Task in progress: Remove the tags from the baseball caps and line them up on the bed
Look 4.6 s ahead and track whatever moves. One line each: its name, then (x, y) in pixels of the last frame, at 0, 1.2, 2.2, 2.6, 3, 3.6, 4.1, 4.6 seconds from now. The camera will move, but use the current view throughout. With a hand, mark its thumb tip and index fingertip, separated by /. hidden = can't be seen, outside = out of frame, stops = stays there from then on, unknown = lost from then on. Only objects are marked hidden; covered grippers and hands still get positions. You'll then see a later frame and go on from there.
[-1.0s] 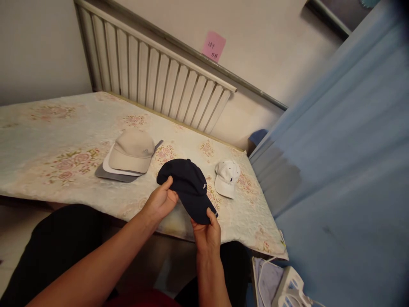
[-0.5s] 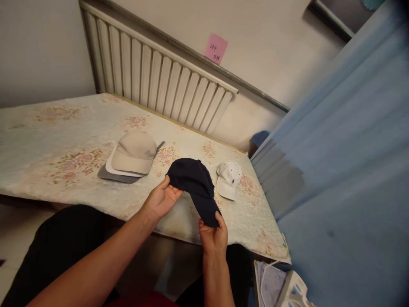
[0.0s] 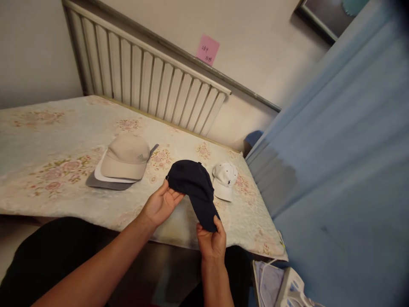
navy baseball cap: (194, 187) (160, 195) (159, 202) (163, 202) (167, 199) (167, 184) (169, 189) (177, 197)
left hand: (170, 180)/(178, 175) (153, 178)/(163, 177) (152, 177)/(161, 174) (153, 178)/(165, 178) (157, 188)/(165, 184) (155, 181)/(161, 174) (147, 173)/(157, 168) (150, 175)/(161, 174)
right hand: (214, 214)/(214, 207) (191, 192)/(181, 188) (183, 197)/(181, 193) (186, 197)/(184, 194) (190, 195)/(188, 193) (175, 207)/(177, 199) (185, 211)/(186, 205) (196, 213)/(198, 209)

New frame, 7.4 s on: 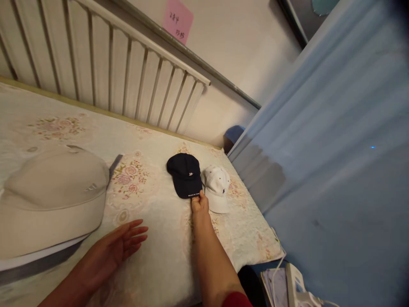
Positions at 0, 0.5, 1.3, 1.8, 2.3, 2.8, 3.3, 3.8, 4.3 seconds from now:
navy baseball cap: (185, 174) (186, 175) (188, 182) (189, 185) (176, 190) stops
beige baseball cap: (54, 198) (54, 198) (54, 198) (54, 198) (54, 198) (54, 198) (51, 200) (74, 176) (149, 188)
left hand: (133, 226)/(141, 222) (136, 229)/(143, 224) (137, 232)/(142, 226) (138, 233)/(142, 227) (136, 232)/(138, 231) unknown
right hand: (200, 189)/(198, 185) (194, 194)/(196, 191) (195, 202)/(197, 199) (195, 204)/(197, 201) (191, 214)/(193, 212) (105, 230)/(105, 223) (76, 242)/(61, 217) (102, 208)/(97, 199) (158, 218)/(158, 203)

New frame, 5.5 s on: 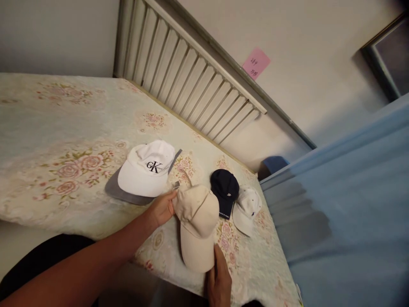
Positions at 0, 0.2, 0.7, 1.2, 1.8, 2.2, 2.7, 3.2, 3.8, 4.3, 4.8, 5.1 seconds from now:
beige baseball cap: (197, 223) (198, 225) (198, 226) (196, 233) (193, 238) (192, 232) (197, 235) (220, 255) (212, 236) (209, 244) (212, 240) (214, 239)
left hand: (180, 192)/(184, 188) (181, 193)/(185, 188) (182, 193)/(186, 189) (178, 191)/(184, 188) (181, 196)/(186, 195) (184, 195)/(187, 195) (184, 198)/(186, 197) (210, 213)/(212, 211) (213, 228)/(212, 235) (213, 249)/(213, 256) (221, 248)/(214, 250) (216, 247)/(224, 243)
right hand: (212, 262)/(215, 247) (216, 260)/(219, 250) (218, 256)/(218, 254) (215, 269)/(216, 264) (220, 197)/(221, 197) (189, 197)/(191, 195) (211, 185)/(209, 183) (258, 189)/(249, 188) (248, 218)/(241, 225) (217, 246)/(213, 252) (217, 258)/(215, 256) (220, 259)/(218, 254)

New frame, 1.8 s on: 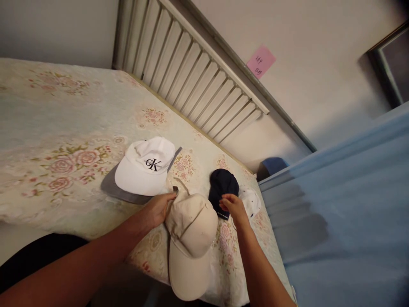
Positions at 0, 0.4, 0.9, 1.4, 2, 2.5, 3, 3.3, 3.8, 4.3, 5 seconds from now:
beige baseball cap: (191, 239) (191, 232) (196, 236) (225, 263) (217, 243) (213, 252) (217, 247) (219, 246) (217, 242) (221, 249) (216, 254)
left hand: (180, 196)/(186, 195) (183, 195)/(187, 194) (184, 197)/(186, 197) (212, 216)/(214, 213) (214, 230)/(212, 238) (214, 253)/(213, 260) (222, 251)/(214, 254) (216, 250)/(224, 247) (215, 257)/(220, 252) (213, 259)/(215, 254) (198, 254)/(199, 248)
right hand: (220, 198)/(221, 197) (188, 196)/(190, 194) (211, 185)/(209, 183) (262, 192)/(253, 191) (250, 221)/(242, 227) (218, 250)/(213, 255) (217, 262)/(215, 260) (221, 263)/(218, 257) (216, 270)/(215, 261) (222, 289)/(219, 266) (224, 276)/(219, 271)

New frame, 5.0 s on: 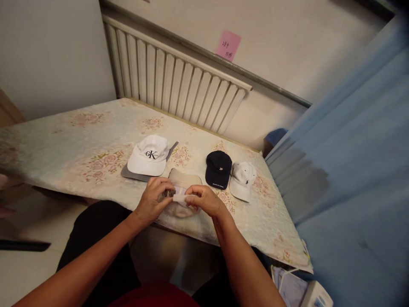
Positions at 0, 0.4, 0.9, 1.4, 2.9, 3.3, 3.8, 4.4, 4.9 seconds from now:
left hand: (173, 194)/(174, 191) (170, 194)/(169, 189) (169, 195)/(168, 189) (170, 195)/(170, 190) (176, 198)/(175, 191) (174, 200)/(175, 192) (172, 198)/(173, 197) (174, 203)/(175, 192) (175, 196)/(173, 199)
right hand: (185, 199)/(186, 200) (181, 190)/(182, 193) (177, 195)/(179, 198) (177, 197)/(179, 200) (179, 197)/(181, 201) (176, 203)/(176, 199) (175, 204)/(173, 196) (183, 200)/(180, 196) (179, 200)/(177, 193)

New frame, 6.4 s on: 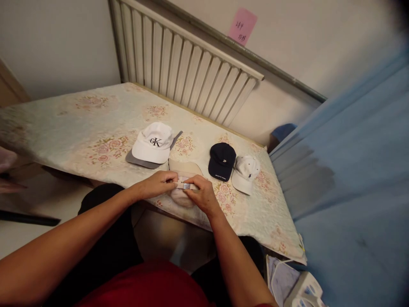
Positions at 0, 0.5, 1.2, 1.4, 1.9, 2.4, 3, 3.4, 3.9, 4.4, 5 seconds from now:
beige baseball cap: (183, 182) (184, 181) (185, 182) (185, 182) (186, 182) (188, 182) (192, 184) (201, 181) stops
left hand: (178, 185)/(172, 187) (178, 185)/(173, 187) (180, 186)/(175, 188) (180, 187)/(174, 188) (181, 189)/(180, 184) (185, 188)/(182, 190) (188, 188)/(181, 190) (199, 191)/(192, 194) (209, 194)/(205, 199) (209, 198)/(210, 203) (214, 195)/(211, 201)
right hand: (185, 188)/(183, 185) (188, 189)/(185, 184) (188, 187)/(187, 185) (187, 188)/(188, 185) (189, 188)/(190, 183) (205, 187)/(202, 182) (205, 189)/(207, 191) (219, 178)/(217, 179) (207, 200)/(206, 200) (208, 197)/(206, 200) (213, 196)/(214, 199)

